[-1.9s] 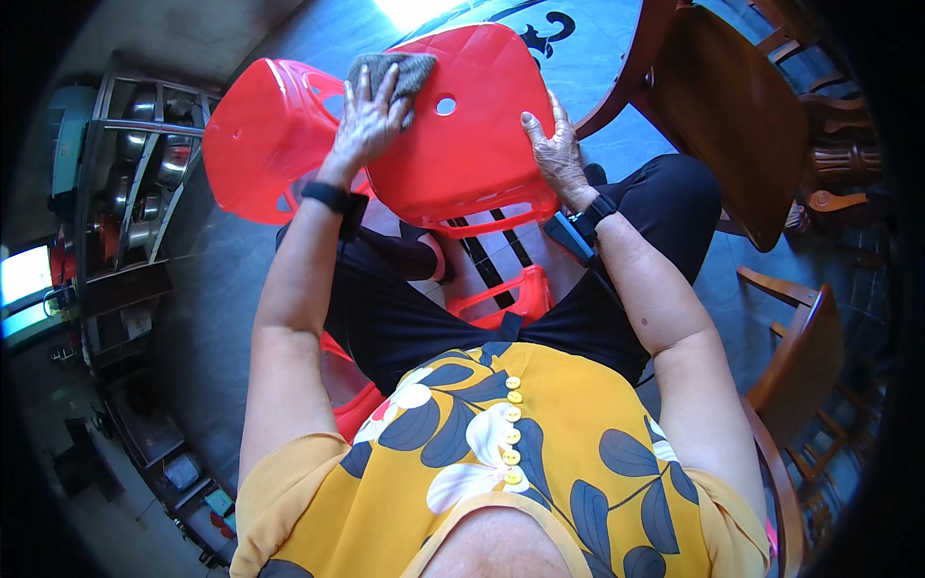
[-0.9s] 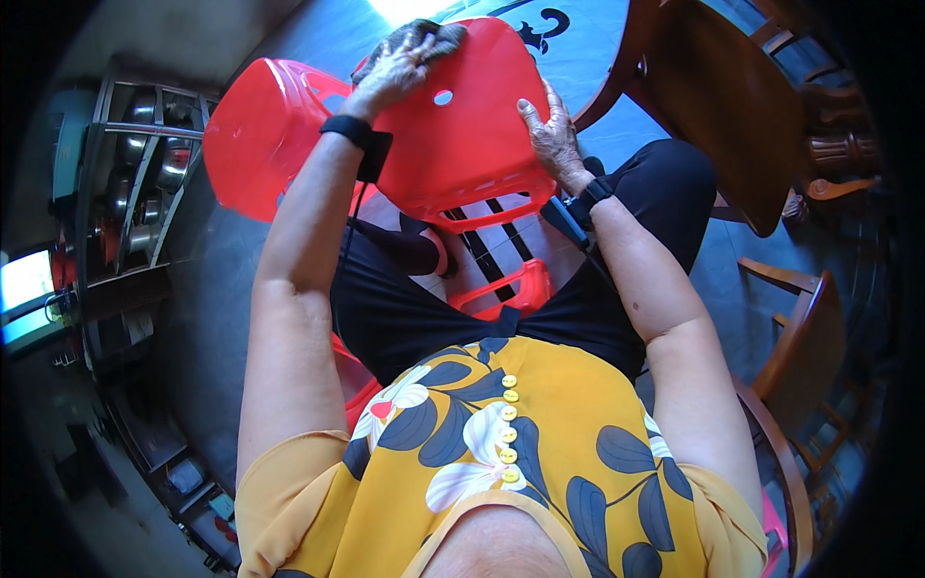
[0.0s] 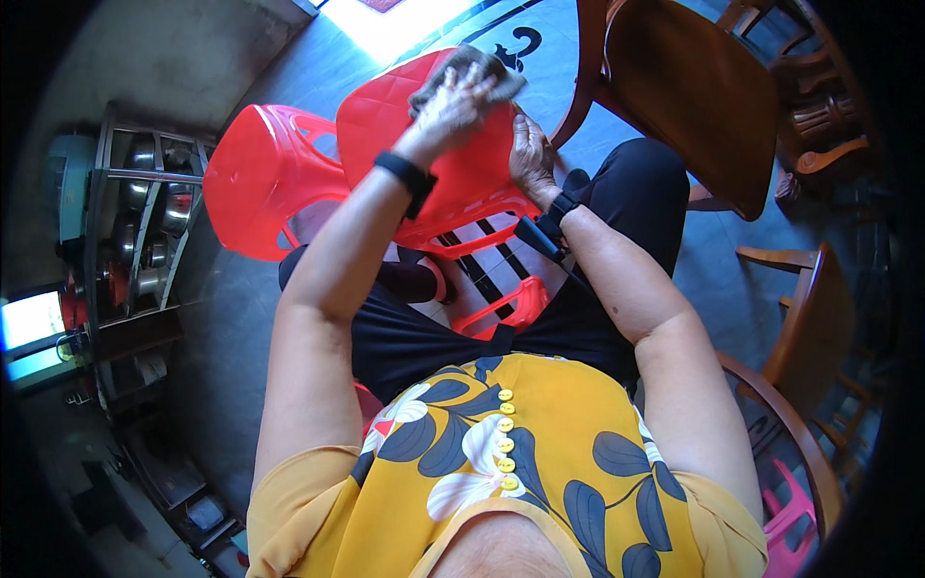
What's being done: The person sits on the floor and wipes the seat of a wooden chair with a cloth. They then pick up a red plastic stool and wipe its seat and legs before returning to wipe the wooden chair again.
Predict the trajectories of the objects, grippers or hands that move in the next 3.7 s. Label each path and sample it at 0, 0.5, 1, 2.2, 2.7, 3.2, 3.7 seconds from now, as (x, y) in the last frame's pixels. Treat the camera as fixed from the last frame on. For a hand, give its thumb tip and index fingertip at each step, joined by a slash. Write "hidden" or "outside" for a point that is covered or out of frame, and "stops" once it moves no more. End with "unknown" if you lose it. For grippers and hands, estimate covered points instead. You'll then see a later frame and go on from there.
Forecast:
grey cleaning cloth: (470, 79) (468, 142) (358, 113) (448, 172) (445, 57) (429, 196) (369, 82)
left hand: (479, 109)/(498, 87) (474, 177)/(495, 147) (376, 136)/(387, 105) (466, 210)/(484, 174) (460, 73)/(471, 51) (439, 232)/(455, 195) (380, 100)/(389, 72)

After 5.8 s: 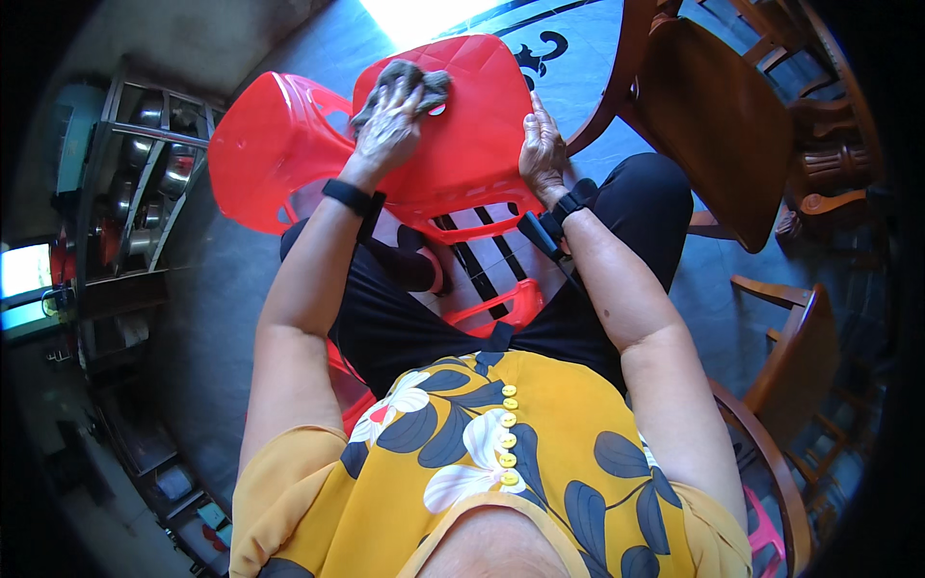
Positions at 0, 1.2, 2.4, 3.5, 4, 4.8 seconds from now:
grey cleaning cloth: (402, 88) (379, 88) (380, 97) (383, 120) (489, 81) (445, 160)
left hand: (416, 111)/(425, 82) (383, 113)/(394, 84) (383, 123)/(401, 97) (391, 151)/(402, 117) (508, 116)/(519, 86) (471, 196)/(477, 158)

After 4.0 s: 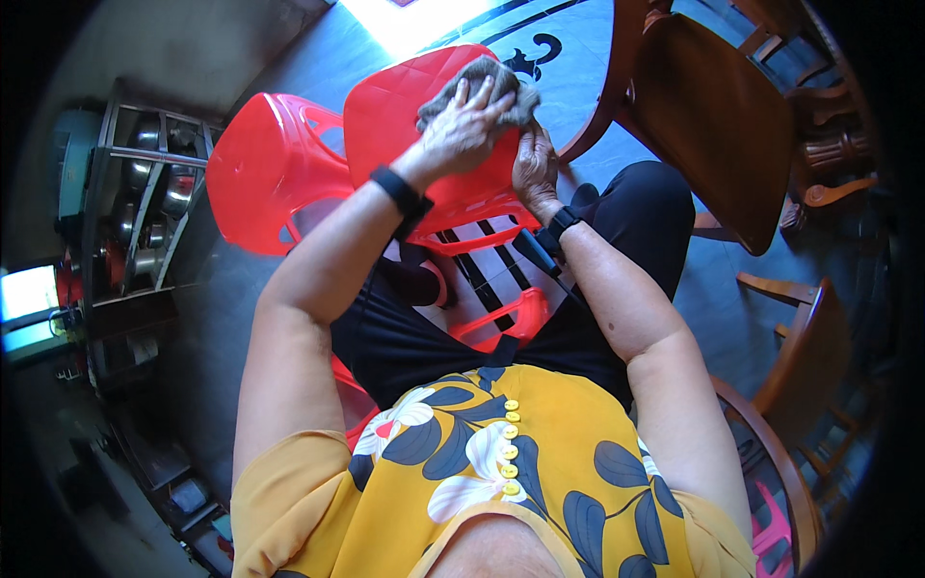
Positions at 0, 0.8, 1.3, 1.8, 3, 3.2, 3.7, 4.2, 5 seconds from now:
grey cleaning cloth: (481, 92) (441, 177) (474, 133) (381, 145) (351, 176) (338, 175) (315, 158) (368, 113) (497, 245)
left hand: (502, 128)/(512, 97) (468, 213)/(473, 174) (510, 162)/(509, 122) (409, 169)/(378, 144) (362, 181)/(348, 159) (347, 180)/(337, 157) (309, 160)/(320, 140) (429, 128)/(393, 94) (493, 263)/(526, 238)
right hand: (530, 124)/(525, 105) (532, 118)/(521, 99) (549, 112)/(528, 104) (520, 124)/(535, 96) (547, 114)/(521, 120) (535, 121)/(516, 118) (518, 117)/(498, 123) (517, 98)/(481, 98) (518, 88)/(498, 85)

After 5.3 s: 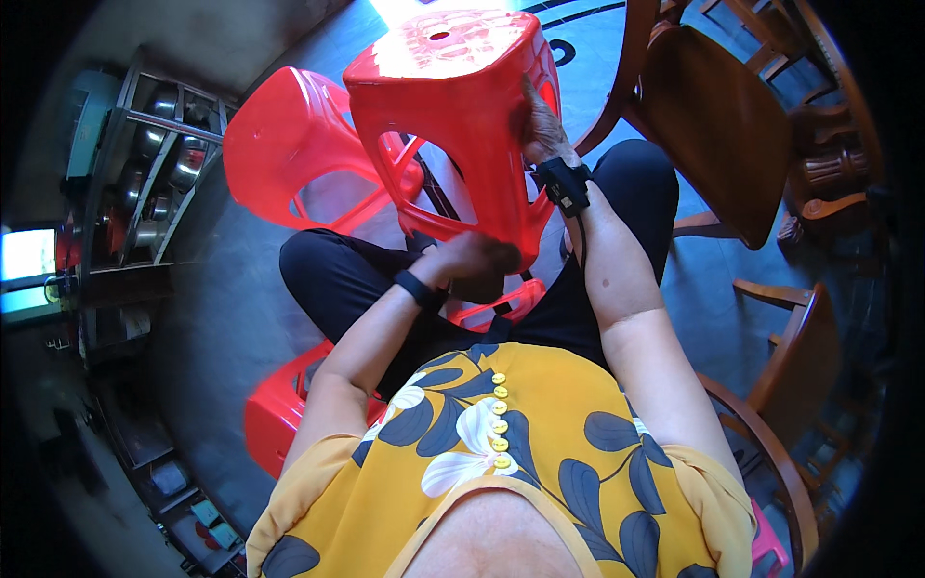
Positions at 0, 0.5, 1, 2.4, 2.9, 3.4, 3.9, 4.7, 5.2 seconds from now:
grey cleaning cloth: (493, 260) (427, 84) (464, 229) (395, 51) (406, 144) (466, 208) (400, 176) (405, 178) (325, 150)
red plastic stool: (455, 123) (464, 120) (471, 122) (505, 105) (498, 116) (491, 118) (493, 114) (480, 126) (460, 140)
left hand: (509, 258)/(514, 252) (444, 105)/(441, 73) (471, 254)/(488, 229) (414, 69)/(402, 47) (412, 167)/(416, 149) (466, 221)/(471, 215) (421, 195)/(417, 189) (368, 178)/(387, 166) (306, 151)/(311, 142)
right hand: (524, 78)/(506, 77) (537, 81)/(513, 78) (557, 79)/(532, 72) (578, 81)/(550, 75) (585, 79)/(561, 73) (577, 75)/(556, 72) (580, 76)/(557, 73) (558, 97)/(531, 95) (547, 106)/(517, 104)

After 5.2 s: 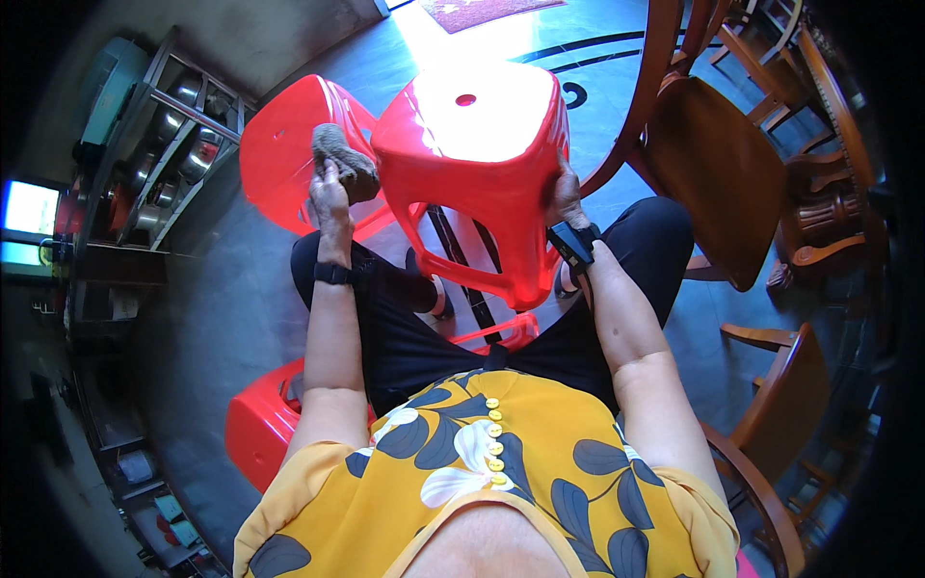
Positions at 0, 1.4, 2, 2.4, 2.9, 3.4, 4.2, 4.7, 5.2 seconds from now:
grey cleaning cloth: (344, 162) (389, 136) (449, 163) (439, 163) (451, 111) (436, 164) (437, 100) (435, 195) (429, 191)
red plastic stool: (474, 171) (486, 158) (479, 155) (469, 156) (479, 149) (480, 155) stops
left hand: (326, 160)/(331, 153) (346, 144)/(373, 125) (426, 149)/(401, 134) (434, 167)/(427, 148) (441, 106)/(437, 94) (429, 165)/(435, 151) (434, 103)/(454, 113) (442, 198)/(427, 184) (427, 200)/(428, 187)
right hand: (559, 146)/(531, 141) (517, 131)/(514, 125) (455, 144)/(465, 120) (492, 148)/(488, 135) (482, 163)/(484, 157) stops

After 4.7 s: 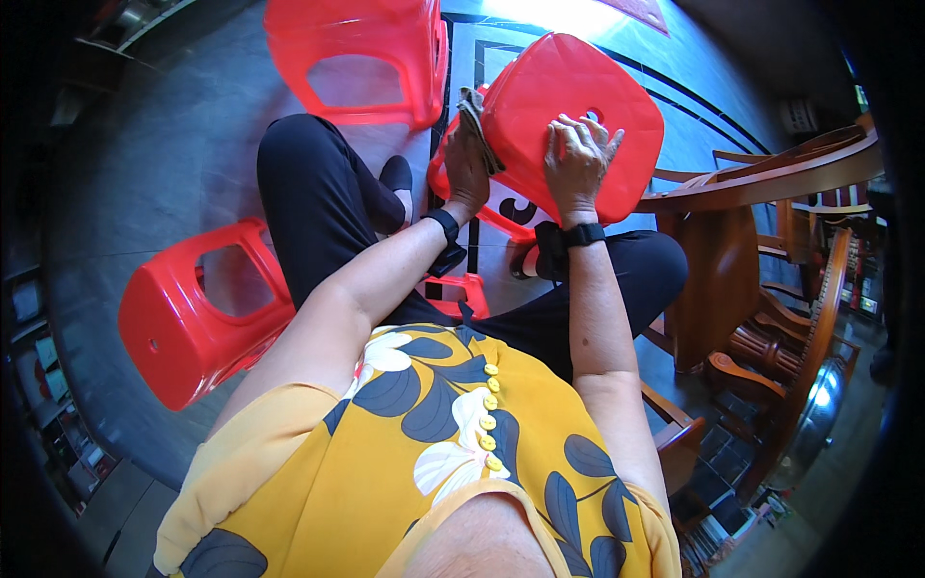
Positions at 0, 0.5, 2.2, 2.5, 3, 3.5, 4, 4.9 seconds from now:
grey cleaning cloth: (476, 130) (466, 120) (453, 142) (452, 137) (505, 98) (502, 90) (488, 104) (513, 86)
red plastic stool: (556, 133) (559, 135) (563, 136) (562, 133) (556, 168) (556, 168) (547, 180) (548, 170)
left hand: (482, 139)/(473, 114) (460, 128)/(464, 113) (464, 153)/(466, 149) (467, 145)/(464, 134) (507, 106)/(500, 73) (512, 98)/(501, 56) (491, 116)/(478, 78) (520, 99)/(521, 68)
right hand: (551, 130)/(551, 126) (550, 129)/(553, 124) (502, 198)/(506, 198) (514, 170)/(501, 164) (574, 133)/(564, 126) (573, 93)/(563, 83) (568, 102)/(567, 91) (558, 93)/(555, 86)

